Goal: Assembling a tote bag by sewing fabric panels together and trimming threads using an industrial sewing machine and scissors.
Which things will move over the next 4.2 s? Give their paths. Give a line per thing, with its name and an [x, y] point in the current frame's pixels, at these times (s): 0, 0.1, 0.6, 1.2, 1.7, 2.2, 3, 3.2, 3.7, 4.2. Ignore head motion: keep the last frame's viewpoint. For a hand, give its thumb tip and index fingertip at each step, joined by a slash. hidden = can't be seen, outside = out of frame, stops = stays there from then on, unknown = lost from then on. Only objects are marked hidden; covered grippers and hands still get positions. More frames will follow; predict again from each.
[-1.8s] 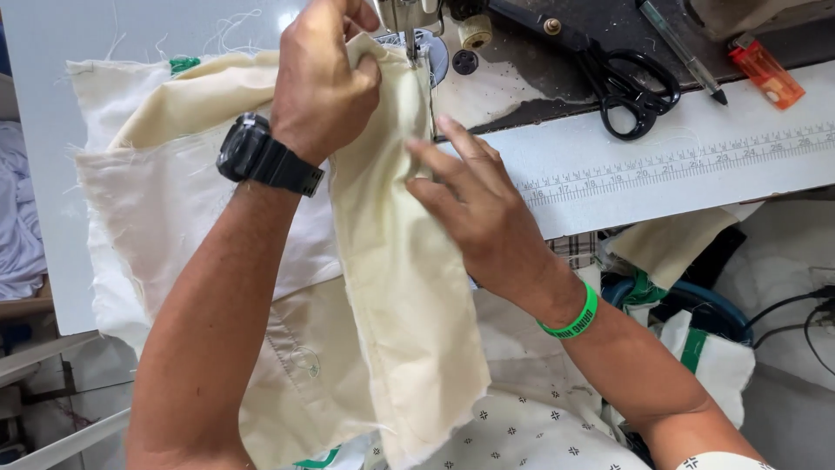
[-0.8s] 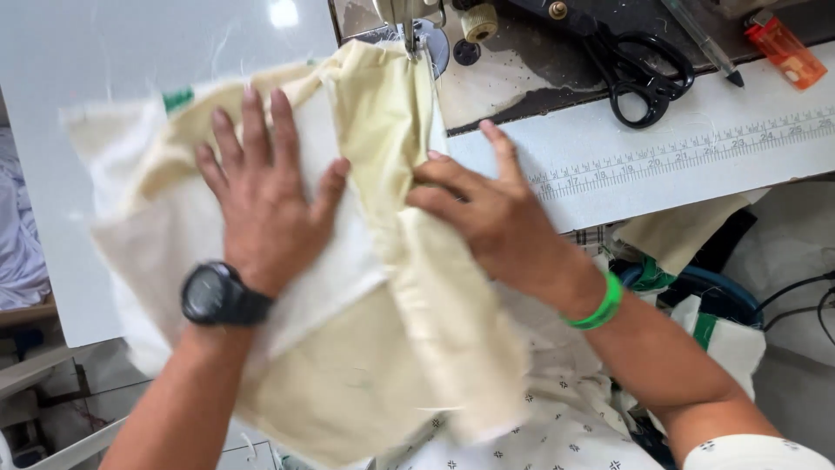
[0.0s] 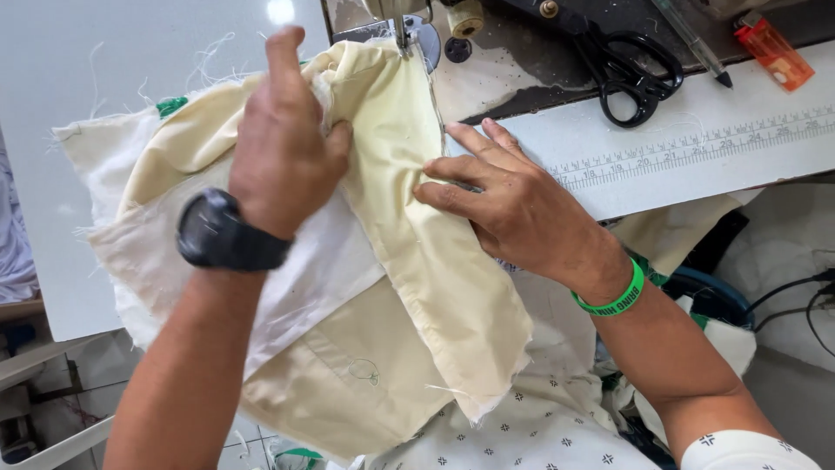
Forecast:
cream and white fabric tote bag with green handles: [307, 248] [313, 244] [305, 239] [304, 238] [307, 238] [305, 235] [295, 221] [288, 238] [280, 256] [265, 255]
left hand: [335, 127]/[300, 31] [316, 109]/[340, 51] [411, 128]/[397, 91] [405, 121]/[418, 99] [409, 128]/[410, 83] [410, 131]/[402, 77] [404, 108]/[396, 47] [361, 130]/[335, 96] [400, 306]/[389, 318] [326, 302]/[313, 342]
right hand: [459, 182]/[424, 192] [467, 180]/[423, 194] [432, 202]/[420, 192] [442, 193]/[419, 188] [415, 159]/[424, 114] [416, 171]/[428, 129] [414, 147]/[420, 101] [500, 251]/[494, 189] [490, 321]/[498, 326] [427, 353]/[456, 359]

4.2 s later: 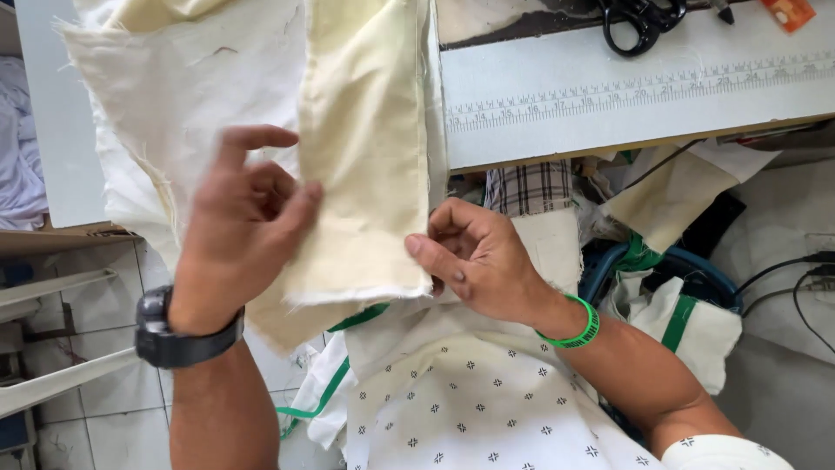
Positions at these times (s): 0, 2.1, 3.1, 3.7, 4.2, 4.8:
cream and white fabric tote bag with green handles: [261, 117] [233, 84] [246, 86] [248, 89] [259, 125] [288, 217]
left hand: [316, 181]/[301, 221] [282, 100]/[303, 88] [443, 79]/[440, 72] [447, 96]/[436, 26] [440, 104]/[434, 53] [445, 293]/[450, 261]
right hand: [411, 242]/[439, 254] [438, 232]/[462, 244] [432, 224]/[448, 229] [460, 236]/[480, 242] [450, 240]/[460, 234] [468, 273]/[455, 239]

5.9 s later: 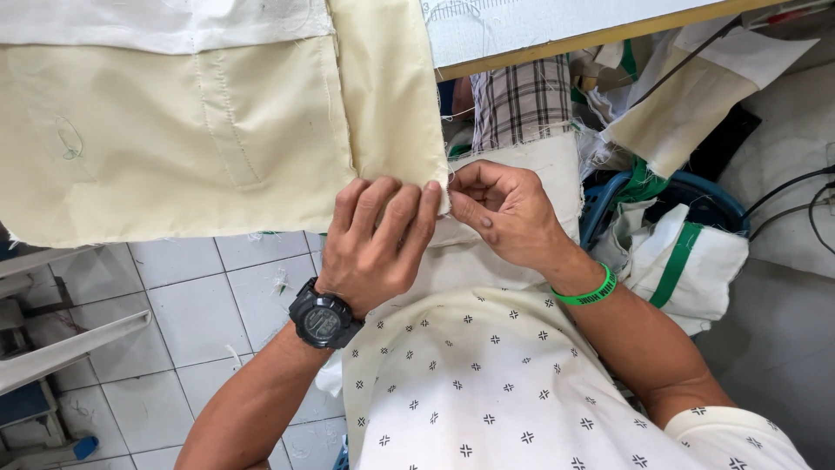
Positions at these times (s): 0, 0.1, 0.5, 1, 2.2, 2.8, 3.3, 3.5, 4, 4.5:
cream and white fabric tote bag with green handles: [222, 104] [222, 103] [227, 104] [151, 54] outside outside outside outside outside outside
left hand: [424, 197]/[434, 187] [424, 201]/[433, 195] [428, 200]/[436, 190] [429, 198]/[434, 195] outside outside outside outside outside outside
right hand: [446, 198]/[443, 191] [444, 196]/[441, 192] [448, 199]/[444, 199] [442, 147]/[418, 139] [433, 103]/[424, 107] [428, 70]/[422, 78] [439, 5]/[413, 12] outside outside outside

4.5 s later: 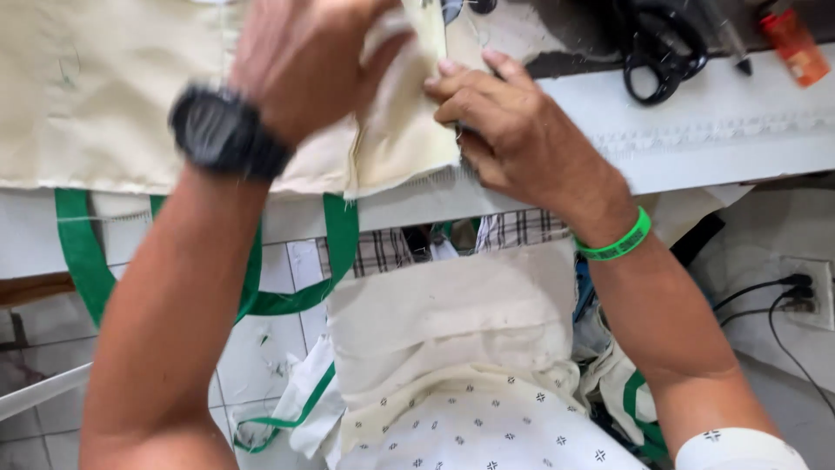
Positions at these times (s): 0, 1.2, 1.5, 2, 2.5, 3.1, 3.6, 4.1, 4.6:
cream and white fabric tote bag with green handles: [209, 98] [236, 96] [218, 79] [200, 41] [202, 32] [195, 15] outside outside outside
left hand: [400, 31]/[389, 13] [431, 173]/[433, 175] [437, 153]/[435, 151] [435, 135]/[425, 85] [430, 119]/[420, 67] [425, 75]/[416, 17] [418, 27]/outside outside [417, 57]/[414, 24]
right hand: [470, 130]/[446, 122] [453, 191]/[464, 179] [453, 189]/[455, 174] [438, 201]/[460, 185] [436, 182]/[457, 168] [435, 144]/[448, 123] [438, 108]/[450, 84] [432, 85]/[439, 34] [431, 82]/[441, 26]

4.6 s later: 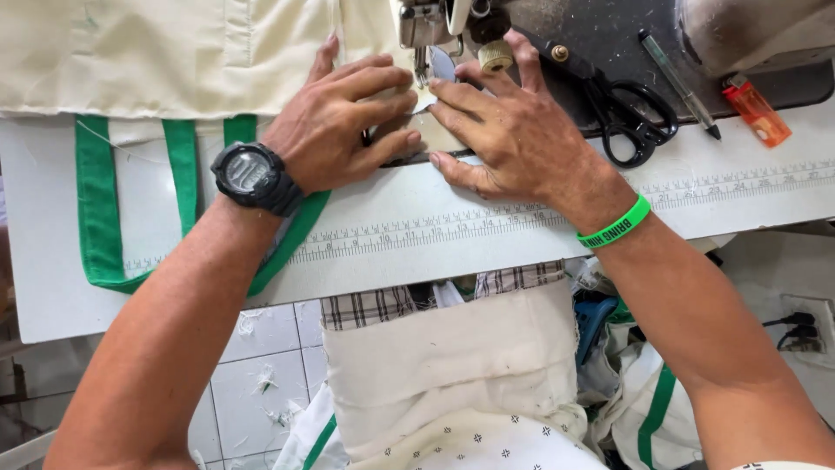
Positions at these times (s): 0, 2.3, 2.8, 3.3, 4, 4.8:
cream and white fabric tote bag with green handles: [209, 63] [179, 50] [175, 44] [73, 104] [116, 301] [122, 288]
black tailor scissors: [594, 82] [594, 82] [594, 82] [594, 82] [594, 206] [472, 266]
left hand: [417, 135]/[413, 108] [386, 66]/[392, 48] [395, 49]/[392, 53] outside/[252, 1] [336, 202]/[242, 162] [297, 209]/[247, 156]

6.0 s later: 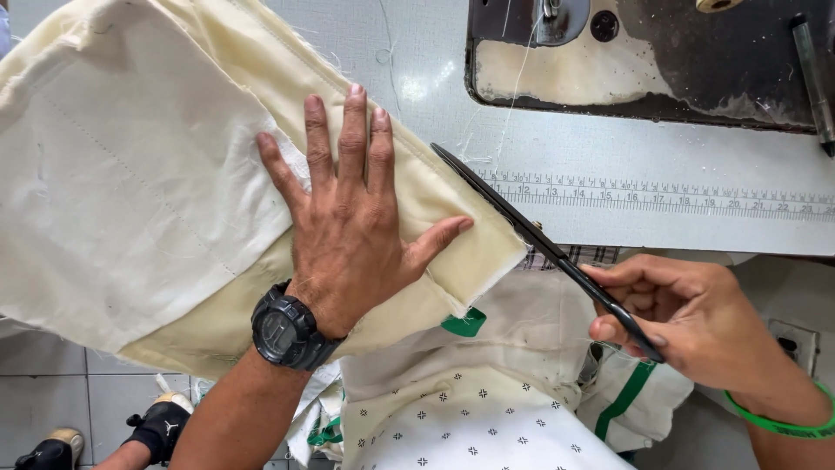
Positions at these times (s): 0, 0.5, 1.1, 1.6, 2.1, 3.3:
cream and white fabric tote bag with green handles: [235, 189] [241, 204] [234, 227] [264, 244] [297, 252] [312, 269]
black tailor scissors: [548, 251] [550, 270] [575, 256] [520, 265] [502, 252] [524, 199]
left hand: [477, 220]/[379, 110] [427, 185]/[316, 86] [364, 164]/[241, 71] [407, 197]/[284, 104] [432, 216]/[309, 126] [441, 233]/[326, 148]
right hand: [600, 323]/[582, 276] [590, 338]/[570, 284] [618, 323]/[605, 277] [561, 332]/[547, 286] [536, 327]/[535, 285] [560, 297]/[557, 249]

